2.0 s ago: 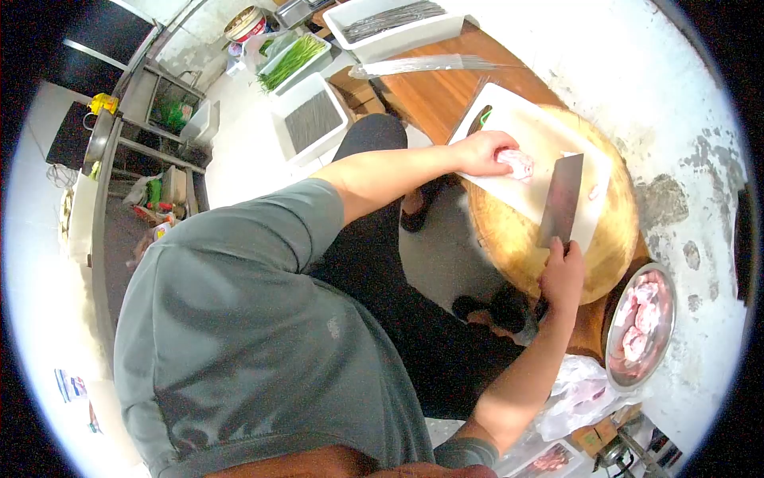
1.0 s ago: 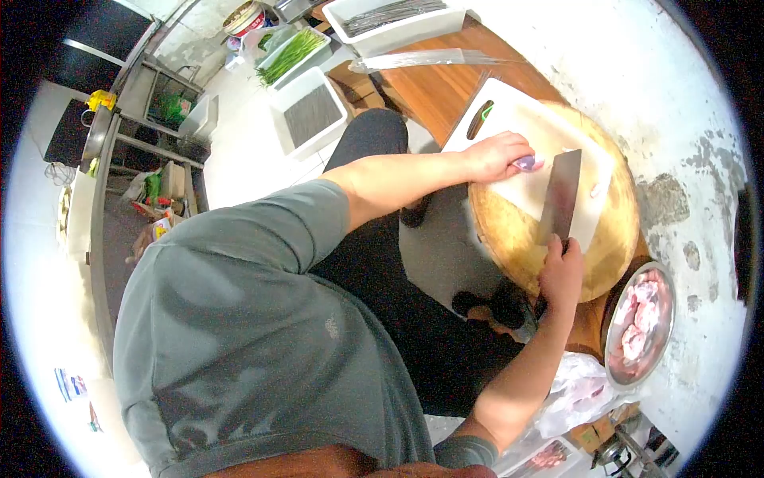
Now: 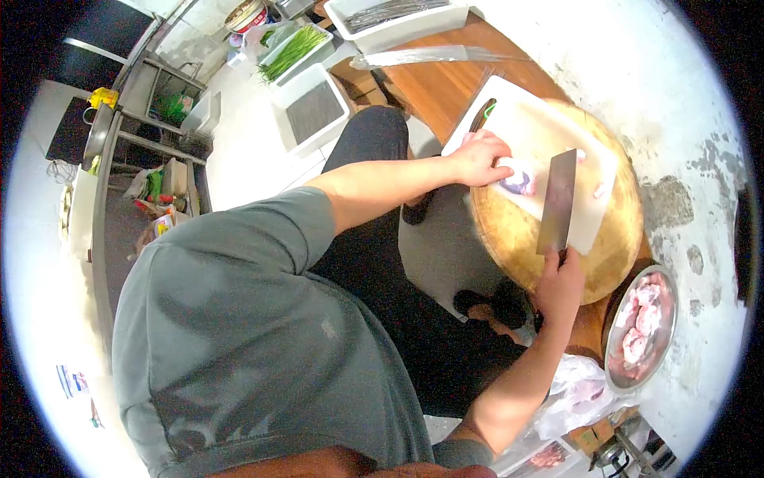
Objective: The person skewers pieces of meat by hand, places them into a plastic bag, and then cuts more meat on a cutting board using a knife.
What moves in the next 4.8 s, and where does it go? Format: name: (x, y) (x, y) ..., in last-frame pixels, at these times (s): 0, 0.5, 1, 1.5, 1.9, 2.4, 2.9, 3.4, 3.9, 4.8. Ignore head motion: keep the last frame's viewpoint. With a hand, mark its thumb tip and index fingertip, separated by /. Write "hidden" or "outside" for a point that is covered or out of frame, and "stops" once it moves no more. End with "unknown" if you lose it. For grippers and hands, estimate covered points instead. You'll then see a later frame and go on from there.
steel cleaver with dark handle: (556, 212) (556, 213) (557, 212) (558, 214) (563, 212) (560, 213) (536, 219) (518, 210) (520, 202) (517, 210)
fat-covered kidney meat piece: (516, 178) (518, 192) (519, 191) (520, 187) (516, 152) (520, 158) (516, 162) (517, 163) (522, 163) (514, 169)
left hand: (507, 174)/(506, 155) (506, 200)/(513, 184) (514, 203)/(523, 184) (518, 195)/(519, 178) (523, 136)/(524, 154) (521, 169)/(526, 150) (513, 155)/(522, 145) (512, 157)/(521, 146) (524, 156)/(529, 154) (509, 144)/(519, 140)
right hand: (552, 249)/(557, 252) (553, 249)/(558, 252) (553, 247)/(558, 255) (558, 248)/(560, 256) (558, 244)/(563, 256) (557, 245)/(560, 253) (535, 257)/(528, 258) (509, 241)/(505, 242) (508, 233)/(504, 233) (501, 240)/(500, 237)

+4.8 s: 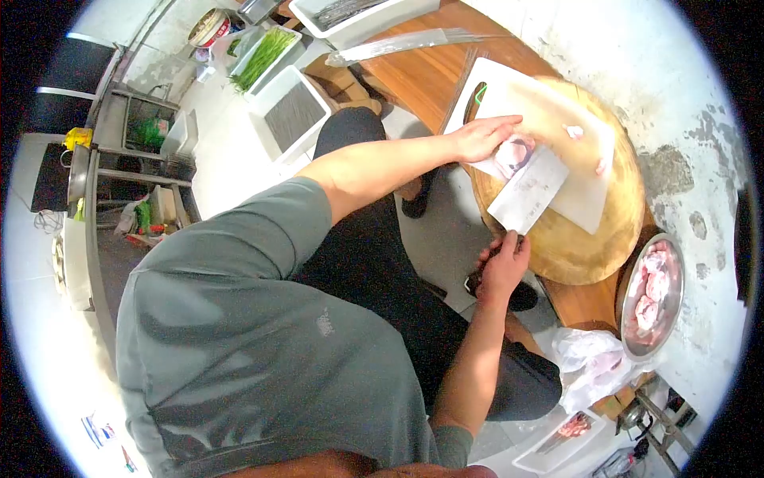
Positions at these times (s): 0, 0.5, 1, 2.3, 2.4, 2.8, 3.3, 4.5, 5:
steel cleaver with dark handle: (524, 198) (524, 198) (526, 194) (559, 247) (562, 253) (567, 263) (567, 269) (538, 256) (536, 256)
fat-covered kidney meat piece: (513, 154) (515, 162) (515, 162) (517, 166) (517, 166) (517, 166) (517, 166) (536, 171) (530, 200)
white plastic cutting board: (534, 142) (534, 142) (534, 142) (530, 148) (531, 150) (535, 168) (534, 179) (540, 184) (540, 184)
left hand: (508, 131)/(518, 124) (519, 157)/(532, 146) (519, 156)/(532, 144) (529, 94)/(515, 72) (531, 102)/(516, 77) (534, 122)/(521, 91) (543, 135)/(533, 108) (541, 167)/(535, 161) (536, 189)/(544, 172)
right hand: (512, 231)/(510, 227) (512, 232)/(510, 230) (515, 228)/(515, 229) (535, 276)/(542, 271) (536, 279)/(542, 274) (543, 290)/(549, 283) (541, 297)/(548, 291) (517, 286)/(511, 283) (516, 289)/(514, 282)

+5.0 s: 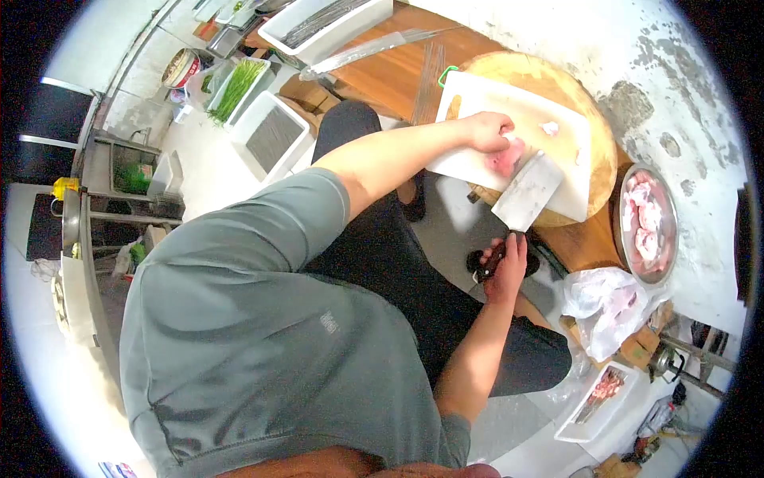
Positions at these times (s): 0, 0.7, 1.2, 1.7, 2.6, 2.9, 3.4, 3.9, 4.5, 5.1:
steel cleaver with dark handle: (523, 200) (524, 193) (520, 196) (523, 188) (525, 174) (518, 185) (523, 174) (521, 174) (518, 177) (513, 178)
left hand: (508, 142)/(512, 127) (505, 162)/(521, 144) (505, 159)/(518, 140) (508, 160)/(519, 147) (507, 160)/(519, 147) (506, 164)/(517, 148) (497, 155)/(507, 143) (500, 158)/(503, 151) (499, 158)/(501, 152) (496, 158)/(506, 146)
right hand: (514, 234)/(510, 230) (514, 231)/(521, 221) (512, 235)/(519, 227) (517, 224)/(518, 218) (519, 209)/(517, 206) (509, 221)/(512, 215) (515, 208)/(514, 206) (515, 206)/(515, 202) (513, 209)/(515, 204) (506, 209)/(505, 206)

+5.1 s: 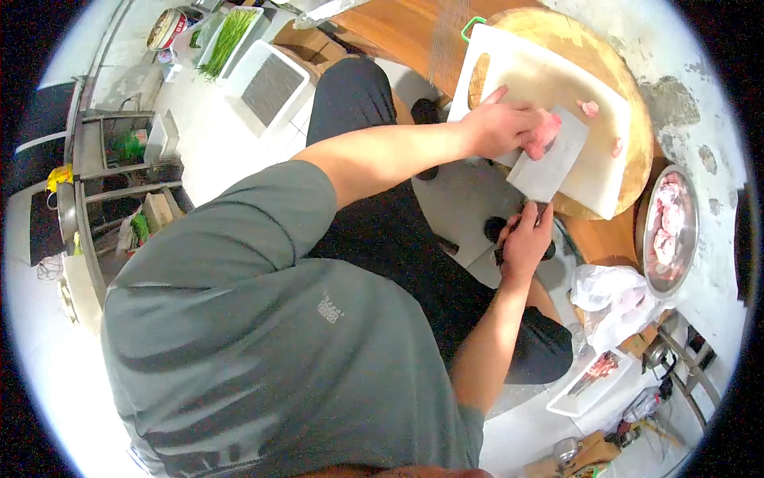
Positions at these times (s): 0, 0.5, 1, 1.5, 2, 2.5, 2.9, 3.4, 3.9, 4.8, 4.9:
steel cleaver with dark handle: (546, 166) (553, 147) (551, 152) (549, 151) (558, 163) (556, 174) (544, 164) (524, 160) (519, 159) (526, 137) (527, 133)
fat-covered kidney meat piece: (542, 135) (542, 132) (543, 131) (544, 117) (532, 122) (531, 122) (527, 119) (527, 114) stops
left hand: (528, 137)/(540, 124) (533, 135)/(541, 122) (535, 136)/(541, 126) (547, 138)/(534, 117) (525, 108)/(522, 100) (525, 103)/(526, 103) (523, 105)/(523, 99) (525, 108)/(527, 88) (525, 107)/(525, 84) (526, 107)/(529, 88) (528, 108)/(531, 93)
right hand: (534, 201)/(532, 196) (536, 180)/(538, 176) (531, 184)/(530, 179) (531, 185)/(530, 177) (533, 202)/(545, 192) (524, 212)/(548, 203) (503, 208)/(533, 198) (487, 198)/(516, 184) (478, 196)/(512, 182) (488, 172)/(526, 155) (493, 164)/(530, 147)

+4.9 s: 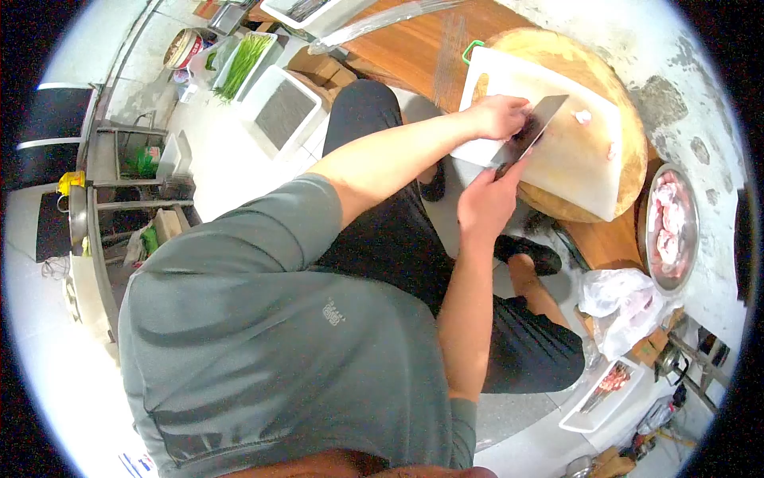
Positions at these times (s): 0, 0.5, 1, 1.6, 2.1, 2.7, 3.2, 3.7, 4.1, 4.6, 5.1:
steel cleaver with dark handle: (524, 139) (526, 138) (564, 182) (552, 186) (544, 183) (542, 185) (541, 189) (545, 190) (547, 193) (548, 191) (553, 195)
fat-covered kidney meat piece: (524, 121) (520, 121) (523, 132) (529, 127) (535, 128) (530, 127) (530, 126) (535, 120) (531, 122) (529, 126) (541, 123)
left hand: (525, 120)/(527, 107) (527, 112)/(527, 113) (516, 112)/(510, 106) (521, 93)/(519, 93) (527, 131)/(529, 113) (526, 116)/(513, 102) (526, 116)/(517, 108) (527, 140)/(529, 126) (532, 148)/(532, 131) (535, 114)/(523, 104) (541, 128)/(543, 104)
right hand: (495, 169)/(527, 152) (501, 173)/(535, 163) (555, 226)/(566, 214) (545, 233)/(550, 222) (539, 229)/(543, 220) (538, 233)/(543, 224) (538, 233)/(540, 224) (540, 236)/(543, 225) (540, 233)/(544, 222) (541, 232)/(542, 221) (542, 238)/(550, 225)

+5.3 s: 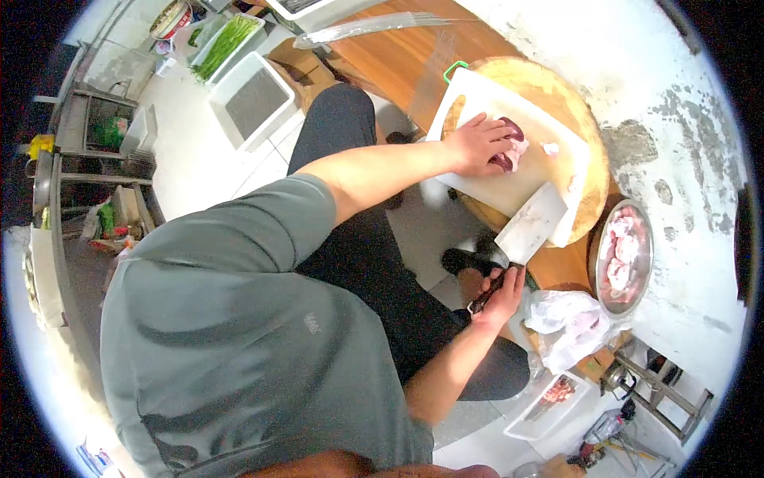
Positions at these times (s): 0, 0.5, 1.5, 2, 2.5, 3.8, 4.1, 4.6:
steel cleaver with dark handle: (526, 229) (548, 251) (571, 180) (567, 199) stops
pair of thin metal skewers: hidden hidden hidden hidden hidden (447, 55) (466, 71) (483, 171)
left hand: (499, 170)/(512, 145) (497, 160)/(509, 144) (458, 19)/(452, 19) outside outside (455, 27)/(453, 40) (473, 51)/(469, 63) (499, 122)/(496, 128)
right hand: (514, 267)/(520, 258) (532, 281)/(534, 273) (530, 177)/(546, 178) (402, 80)/(417, 85) (412, 86)/(425, 93) (439, 106)/(439, 113) (453, 139)/(452, 145) (470, 194)/(466, 197)

